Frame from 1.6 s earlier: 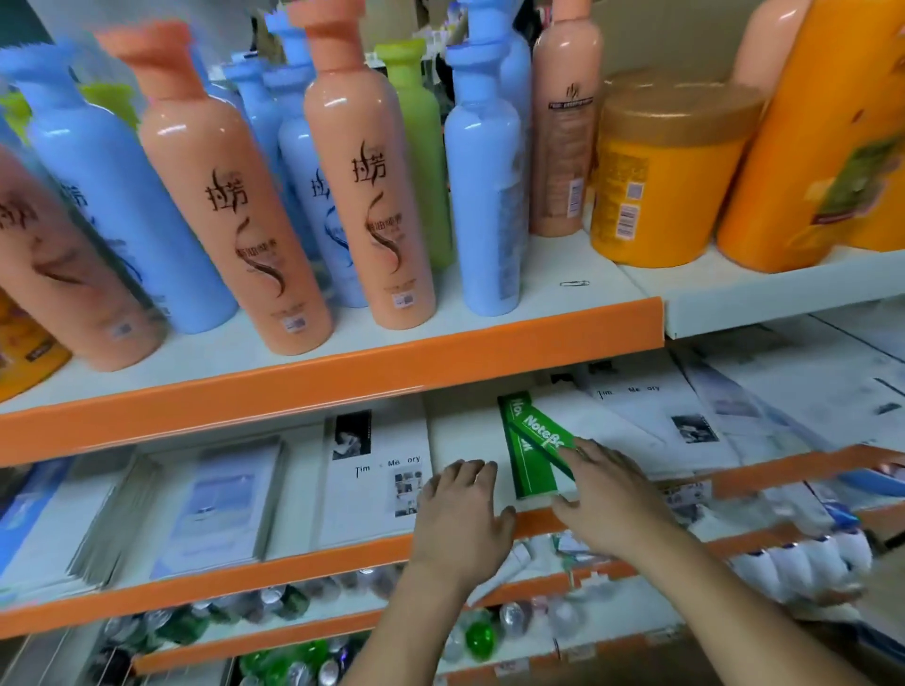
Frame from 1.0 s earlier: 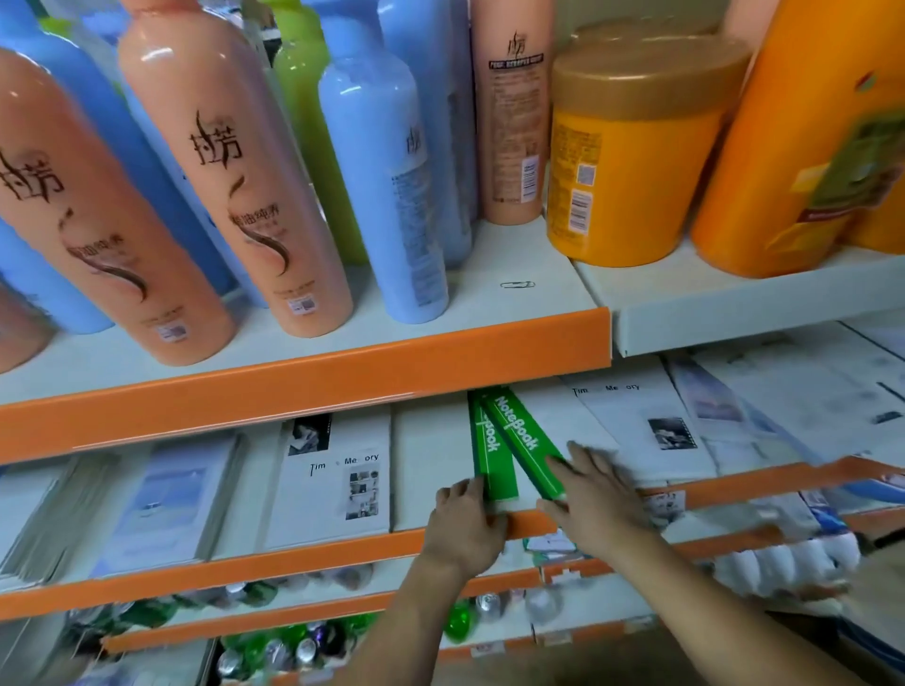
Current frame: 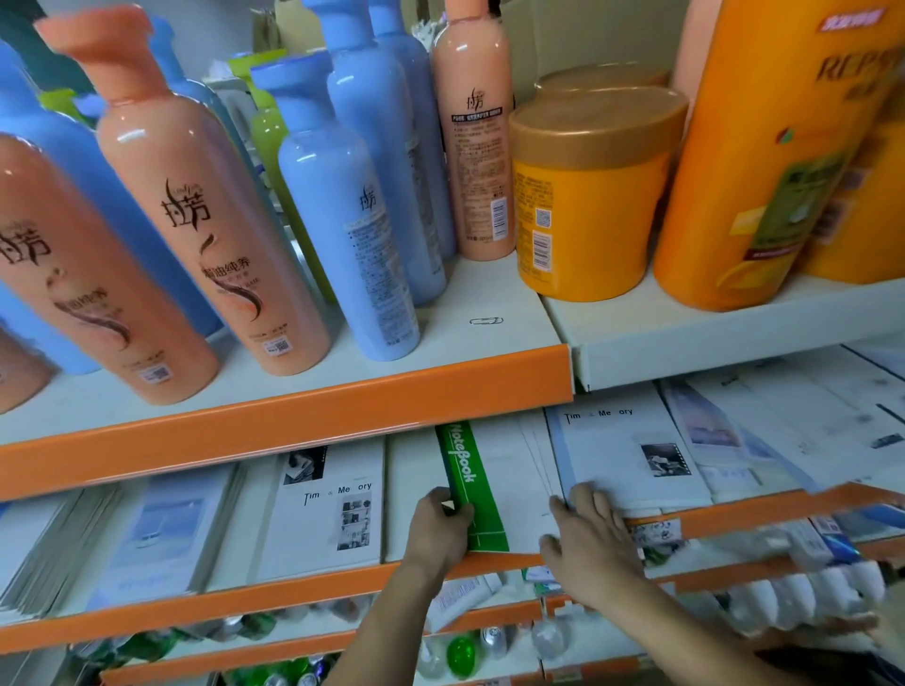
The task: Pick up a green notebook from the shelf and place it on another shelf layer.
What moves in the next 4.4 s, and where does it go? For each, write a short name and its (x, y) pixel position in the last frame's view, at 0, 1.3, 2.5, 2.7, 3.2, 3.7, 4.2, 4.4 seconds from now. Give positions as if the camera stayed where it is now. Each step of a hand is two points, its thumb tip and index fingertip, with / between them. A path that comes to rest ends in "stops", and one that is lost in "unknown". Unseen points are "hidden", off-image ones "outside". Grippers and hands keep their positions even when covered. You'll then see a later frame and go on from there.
green and white notebook: (496, 481) (175, 576) (20, 543) (20, 552) (32, 556) (35, 555) (42, 560) (45, 559)
left hand: (468, 508)/(466, 501) (96, 648)/(99, 578) outside outside outside outside outside outside
right hand: (543, 529)/(550, 495) (219, 615)/(174, 608) (8, 571)/outside outside (11, 521)/(35, 517) (16, 505)/(35, 496) (10, 507)/(11, 526) (4, 507)/(9, 531)

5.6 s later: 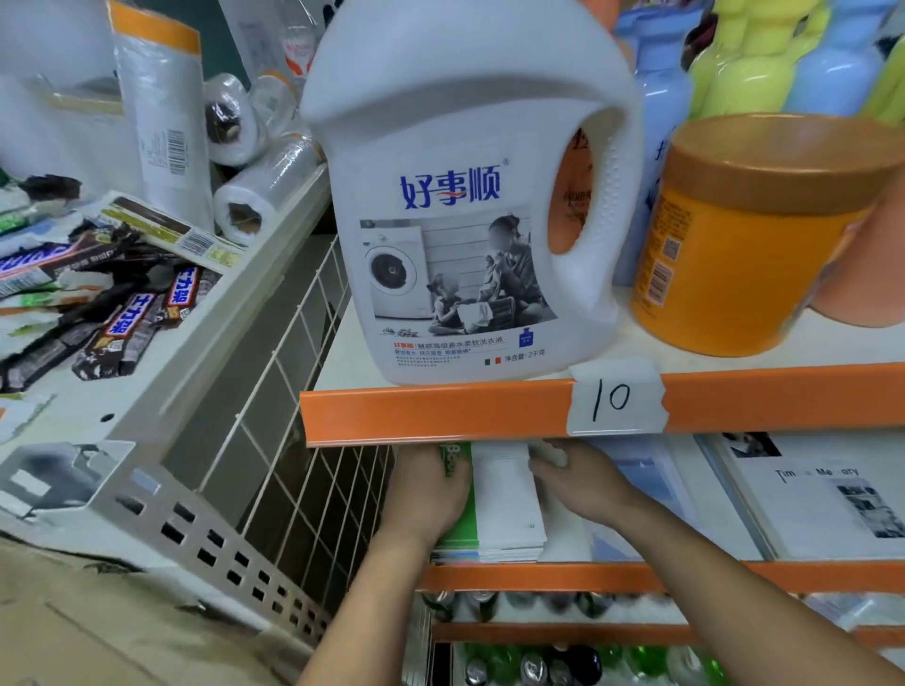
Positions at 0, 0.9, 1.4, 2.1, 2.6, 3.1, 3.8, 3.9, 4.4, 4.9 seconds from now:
left hand: (469, 453)/(454, 422) (807, 571)/(750, 507) outside/(856, 501) outside outside outside outside outside outside outside
right hand: (533, 457)/(529, 455) (834, 561)/(802, 477) outside outside outside outside outside outside outside outside

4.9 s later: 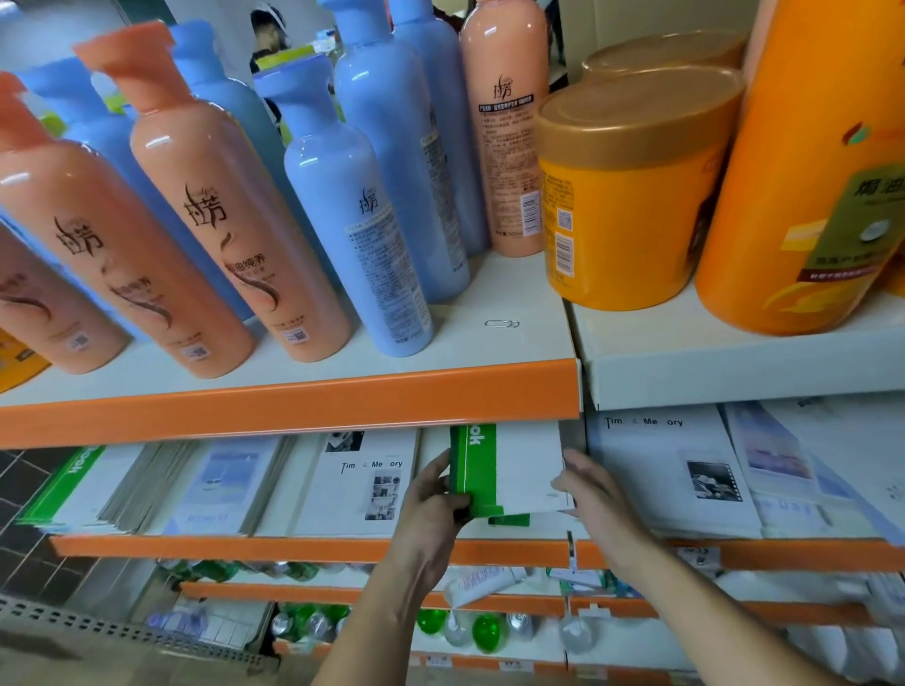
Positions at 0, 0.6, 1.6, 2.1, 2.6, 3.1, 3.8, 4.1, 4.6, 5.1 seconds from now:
green and white notebook: (511, 467) (337, 485) (101, 481) (80, 474) (93, 480) (102, 480) (99, 479) stops
left hand: (461, 510)/(465, 458) (280, 526)/(275, 473) (38, 509)/(38, 473) (29, 476)/(45, 450) (36, 484)/(51, 462) (43, 485)/(57, 460) (44, 489)/(57, 465) (37, 488)/(52, 463) (35, 483)/(48, 449) (110, 495)/(128, 458)
right hand: (548, 476)/(546, 467) (366, 506)/(360, 482) (121, 496)/(126, 451) (63, 486)/(87, 453) (81, 494)/(112, 455) (106, 493)/(106, 470) (96, 492)/(93, 468) (97, 492)/(96, 464) (90, 485)/(132, 451) (147, 486)/(176, 440)

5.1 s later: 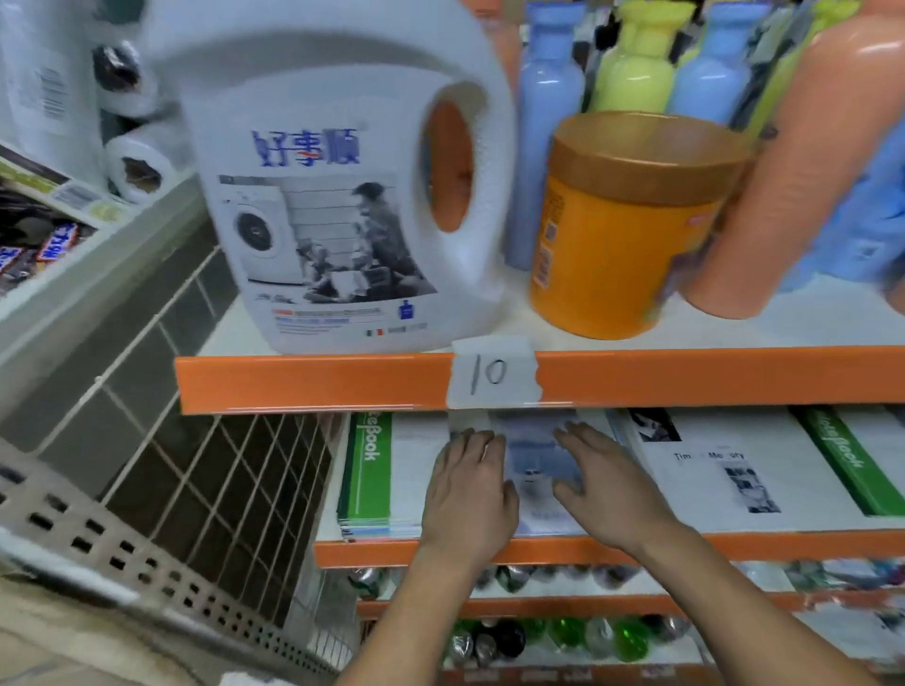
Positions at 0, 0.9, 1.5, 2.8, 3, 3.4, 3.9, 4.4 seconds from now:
green and white notebook: (870, 460) (870, 460) (870, 460) (904, 457) (904, 459) (879, 473) (890, 473) (797, 480)
left hand: (507, 483)/(500, 438) (831, 511)/(808, 468) outside/(873, 485) outside outside outside outside (830, 535)/(823, 496)
right hand: (554, 472)/(557, 419) (859, 501)/(853, 452) outside outside outside outside outside (904, 491)/(890, 489)

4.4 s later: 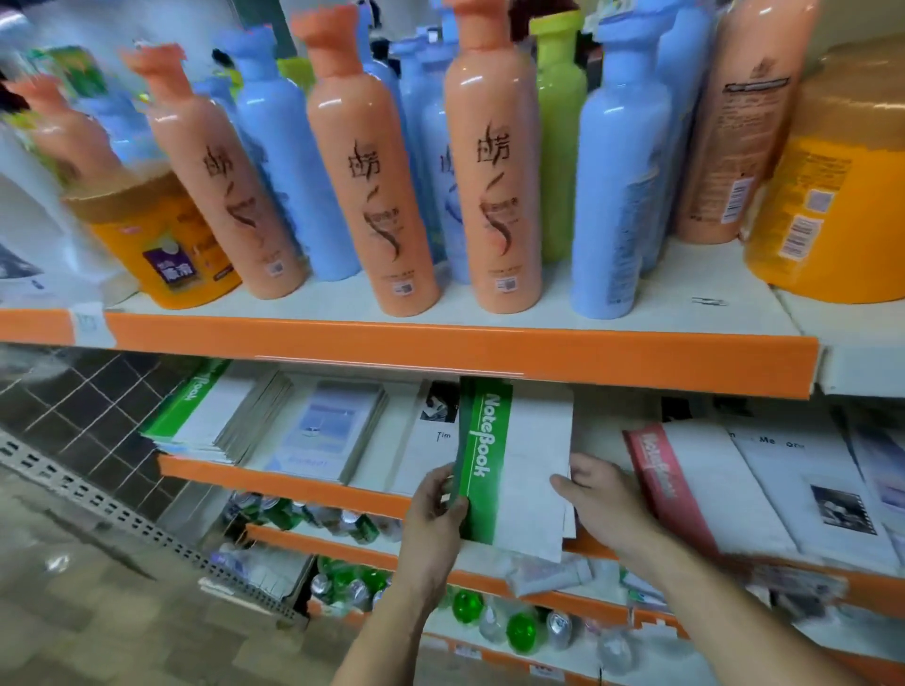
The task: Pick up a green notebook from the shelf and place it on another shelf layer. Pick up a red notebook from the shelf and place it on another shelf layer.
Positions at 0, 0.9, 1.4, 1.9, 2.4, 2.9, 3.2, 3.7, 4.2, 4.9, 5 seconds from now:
green and white notebook: (513, 467) (391, 437) (265, 402) (212, 403) (226, 408) (222, 408) (225, 407) (218, 405) stops
left hand: (459, 504)/(464, 470) (324, 449)/(334, 429) (197, 396)/(206, 384) (161, 394)/(161, 382) (162, 400)/(174, 392) (166, 403)/(177, 396) (164, 403)/(175, 397) (157, 400)/(168, 383) (208, 406)/(221, 379) (445, 447)/(451, 413) (473, 451)/(483, 421)
right hand: (554, 481)/(541, 477) (416, 433)/(404, 421) (277, 396)/(272, 389) (216, 405)/(204, 395) (222, 410)/(235, 414) (225, 418)/(203, 420) (223, 414)/(216, 435) (225, 408)/(208, 430) (250, 408)/(271, 375) (490, 448)/(509, 418) (522, 458)/(546, 428)

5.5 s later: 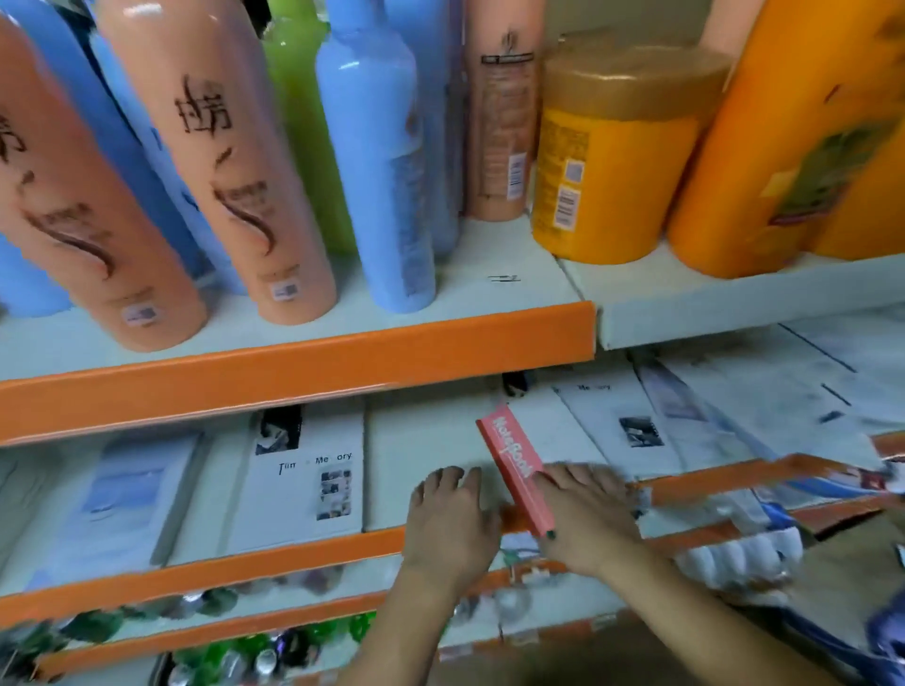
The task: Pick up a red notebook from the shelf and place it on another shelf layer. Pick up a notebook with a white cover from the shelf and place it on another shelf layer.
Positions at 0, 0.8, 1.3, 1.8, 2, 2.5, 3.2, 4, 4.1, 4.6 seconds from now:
red and white notebook: (549, 455) (626, 457) (500, 445) (107, 525) (43, 515) outside outside outside outside outside
left hand: (493, 503)/(478, 468) (561, 500)/(544, 473) (431, 495)/(406, 457) (37, 609)/(25, 565) outside outside outside outside outside outside
right hand: (532, 534)/(526, 466) (626, 480)/(659, 431) (533, 442)/(532, 409) (209, 500)/(213, 458) (158, 486)/(167, 442) (18, 478)/(14, 471) outside outside outside (63, 501)/(102, 446)

